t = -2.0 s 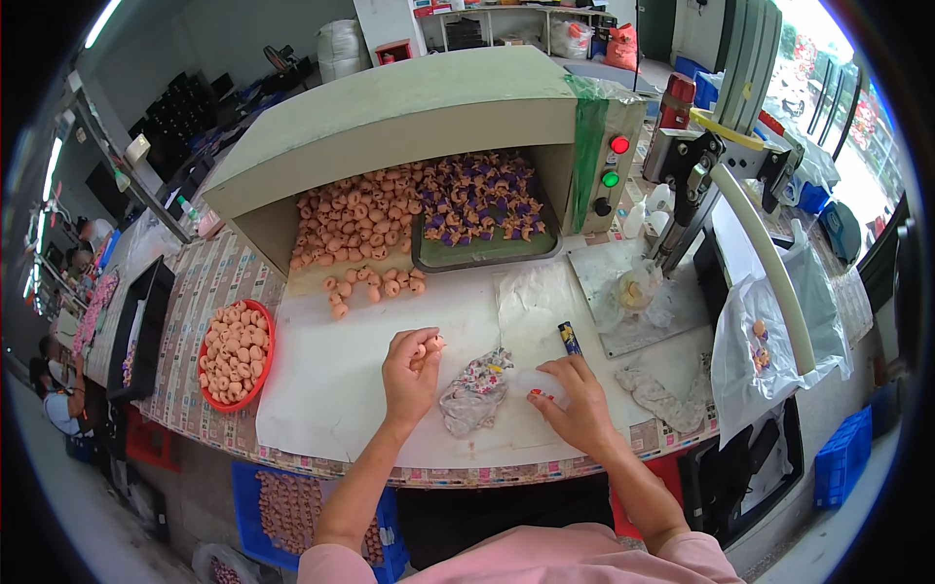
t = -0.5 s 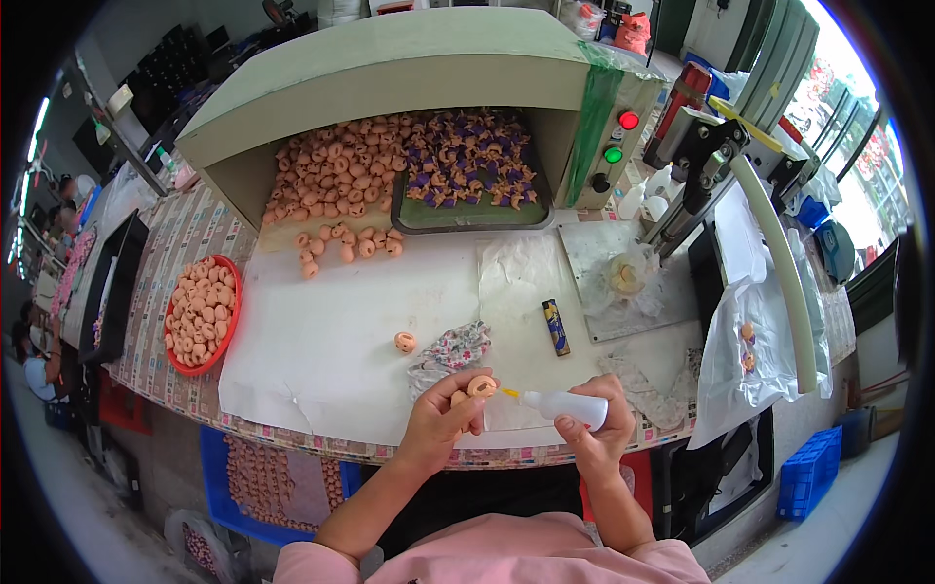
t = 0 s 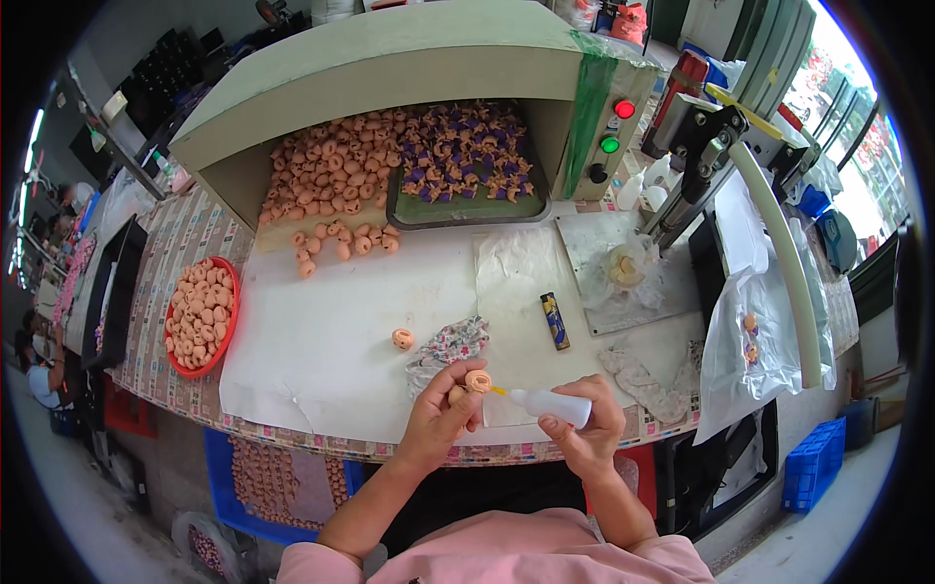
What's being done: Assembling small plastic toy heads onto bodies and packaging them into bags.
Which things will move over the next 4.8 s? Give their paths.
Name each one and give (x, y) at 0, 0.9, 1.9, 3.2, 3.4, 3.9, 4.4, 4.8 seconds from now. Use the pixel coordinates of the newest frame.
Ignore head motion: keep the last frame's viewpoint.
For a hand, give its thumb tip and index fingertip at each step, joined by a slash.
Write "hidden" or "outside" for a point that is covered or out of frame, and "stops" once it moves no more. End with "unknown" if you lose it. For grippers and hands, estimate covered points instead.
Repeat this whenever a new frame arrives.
white glue bottle with yellow nozzle: (555, 406) (550, 400) (554, 414) (500, 345) stops
peach plastic toy head: (478, 381) (478, 381) (478, 386) (416, 413) (422, 427) (422, 410) (485, 422) (497, 440)
purple and peach toy body: hidden hidden hidden hidden hidden (461, 296) (502, 420) (514, 437)
handful of peach toy heads: (456, 396) (458, 395) (457, 397) (403, 455) (405, 465) (401, 442) (454, 431) (464, 437)
left hand: (478, 394)/(482, 366) (479, 391)/(484, 365) (480, 400)/(481, 371) (405, 427)/(417, 395) (410, 441)/(425, 409) (408, 422)/(423, 394) (472, 430)/(487, 407) (488, 443)/(496, 427)
right hand: (537, 418)/(560, 394) (535, 411)/(556, 388) (540, 423)/(561, 400) (495, 258)/(492, 240) (500, 194)/(489, 182) (473, 306)/(463, 289) (515, 437)/(507, 421) (530, 449)/(517, 440)

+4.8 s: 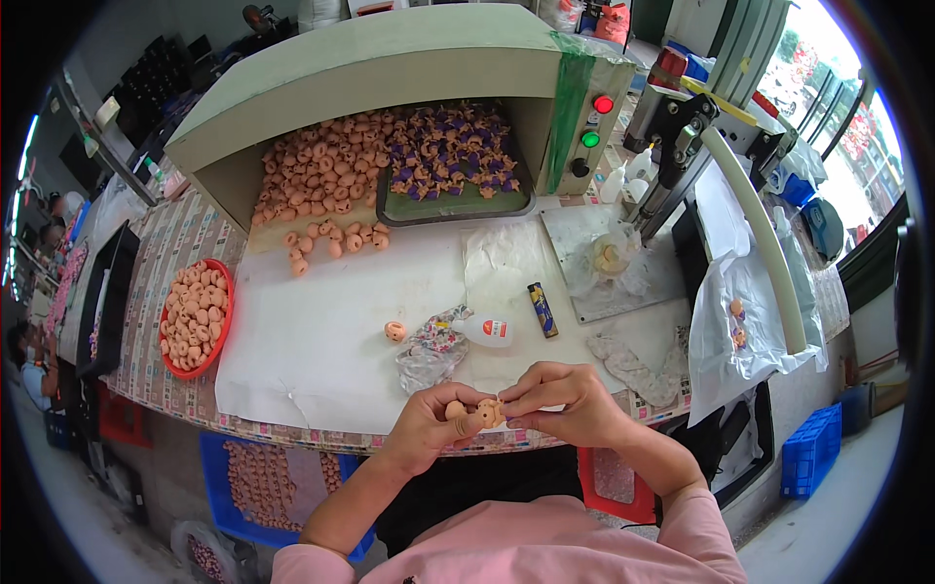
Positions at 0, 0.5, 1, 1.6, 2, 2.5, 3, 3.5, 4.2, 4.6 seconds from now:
long cream press lever: (764, 231) (764, 231) (764, 231) (764, 231) (764, 231) (764, 231) (764, 231) (767, 117) (763, 228) (763, 228)
peach plastic toy head: (488, 413) (498, 397) (525, 418) (503, 393) (500, 359) (638, 255) (646, 264) (640, 263) hidden hidden
purple and peach toy body: (504, 409) (517, 394) (537, 408) (489, 378) (488, 338) (632, 240) (646, 256) hidden hidden hidden
peach plastic toy head: hidden hidden hidden hidden hidden hidden hidden hidden (471, 361) (425, 373)
assembled purple and peach doll: hidden hidden (664, 251) (635, 254) (768, 312) hidden hidden hidden hidden hidden
handful of peach toy heads: (456, 412) (464, 397) (501, 415) (466, 423) (471, 390) hidden hidden hidden (448, 403) (407, 411)
left hand: (479, 416)/(487, 402) (492, 407)/(495, 395) (512, 427)/(522, 398) (489, 405)/(499, 377) (494, 364)/(496, 343) (645, 262)/(633, 261) (646, 270)/(637, 261) (633, 272)/(628, 252) (466, 373)/(478, 341) (418, 380)/(425, 356)
right hand: (521, 421)/(507, 411) (542, 391)/(533, 378) (761, 74)/(751, 48) (643, 285)/(631, 260) (767, 318)/(764, 310) (772, 328)/(770, 314) (761, 193)/(766, 160) (816, 72)/(793, 58) (521, 328)/(524, 298) (486, 353)/(491, 323)

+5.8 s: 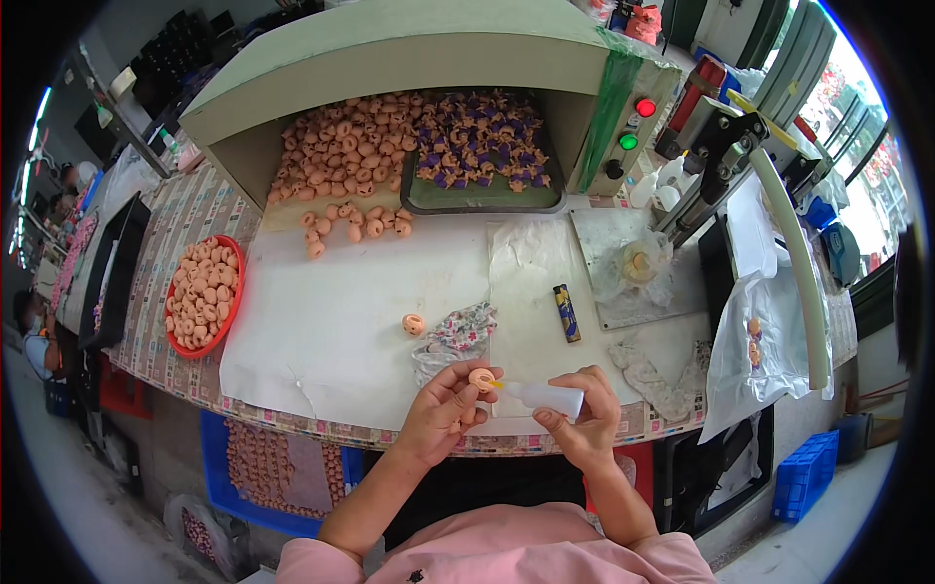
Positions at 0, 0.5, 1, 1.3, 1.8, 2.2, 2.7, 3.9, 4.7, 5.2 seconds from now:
white glue bottle with yellow nozzle: (549, 397) (558, 405) (560, 407) (562, 408) (519, 356) (514, 338) stops
long cream press lever: (799, 260) (799, 260) (799, 260) (799, 260) (799, 260) (799, 260) (799, 260) (799, 260) (845, 125) (703, 61)
peach plastic toy head: (481, 380) (484, 381) (488, 384) (488, 385) (472, 391) (449, 403) (433, 406) (515, 433) (518, 404) (485, 398)
purple and peach toy body: hidden hidden hidden hidden hidden hidden (501, 183) (538, 430) (525, 390) (480, 380)
handful of peach toy heads: (460, 420) (467, 419) (471, 419) (464, 424) (453, 430) (429, 443) (415, 446) hidden (485, 444) (451, 439)
left hand: (474, 386)/(484, 365) (479, 392)/(485, 367) (485, 397)/(488, 369) (485, 399)/(489, 371) (462, 402)/(473, 374) (434, 414)/(448, 382) (419, 417)/(434, 386) (504, 438)/(513, 428) (501, 404)/(517, 393) (472, 402)/(484, 382)

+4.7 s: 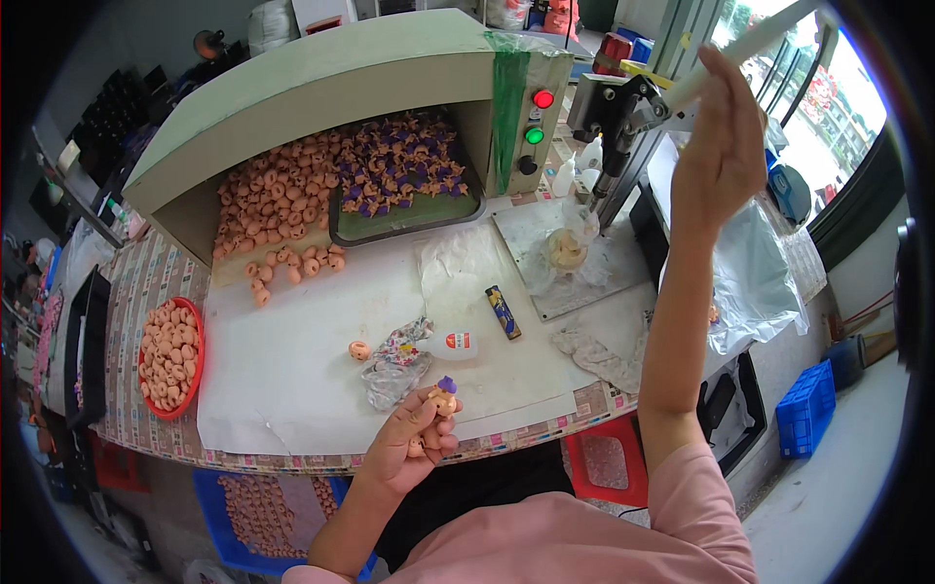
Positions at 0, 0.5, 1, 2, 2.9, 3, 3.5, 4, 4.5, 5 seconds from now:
white glue bottle with yellow nozzle: (453, 345) (453, 345) hidden hidden hidden hidden hidden hidden (446, 353) (501, 390)
long cream press lever: (738, 51) (579, 36) (579, 36) (579, 36) (705, 36) (702, 35) (756, 65) (712, 202) stops
peach plastic toy head: hidden (568, 249) (720, 285) hidden hidden hidden hidden hidden hidden hidden
purple and peach toy body: hidden (578, 255) (732, 296) hidden hidden hidden hidden hidden hidden hidden
peach plastic toy head: (443, 401) (408, 400) (469, 322) (590, 253) (581, 252) (583, 256) (576, 253) hidden hidden hidden
purple and peach toy body: (446, 387) (400, 385) (458, 307) (583, 245) hidden hidden hidden hidden hidden hidden
peach plastic toy head: hidden hidden hidden hidden hidden hidden hidden hidden (384, 395) (412, 396)
handful of peach toy heads: (419, 444) (385, 443) hidden hidden hidden hidden hidden hidden (376, 446) (396, 444)
left hand: (425, 403)/(440, 391) (396, 406)/(405, 386) (465, 320)/(471, 308) (591, 262)/(586, 244) (582, 253)/(571, 241) (584, 255)/(574, 243) (573, 258)/(566, 247) (469, 289)/(471, 274) (371, 403)/(386, 378) (401, 407)/(407, 382)
right hand: (712, 88)/(709, 58) (585, 263)/(590, 242) (730, 287)/(733, 275) (671, 87)/(696, 46) outside outside (784, 27)/(771, 41) (676, 261)/(683, 224) (450, 372)/(443, 337) (465, 410)/(480, 382)

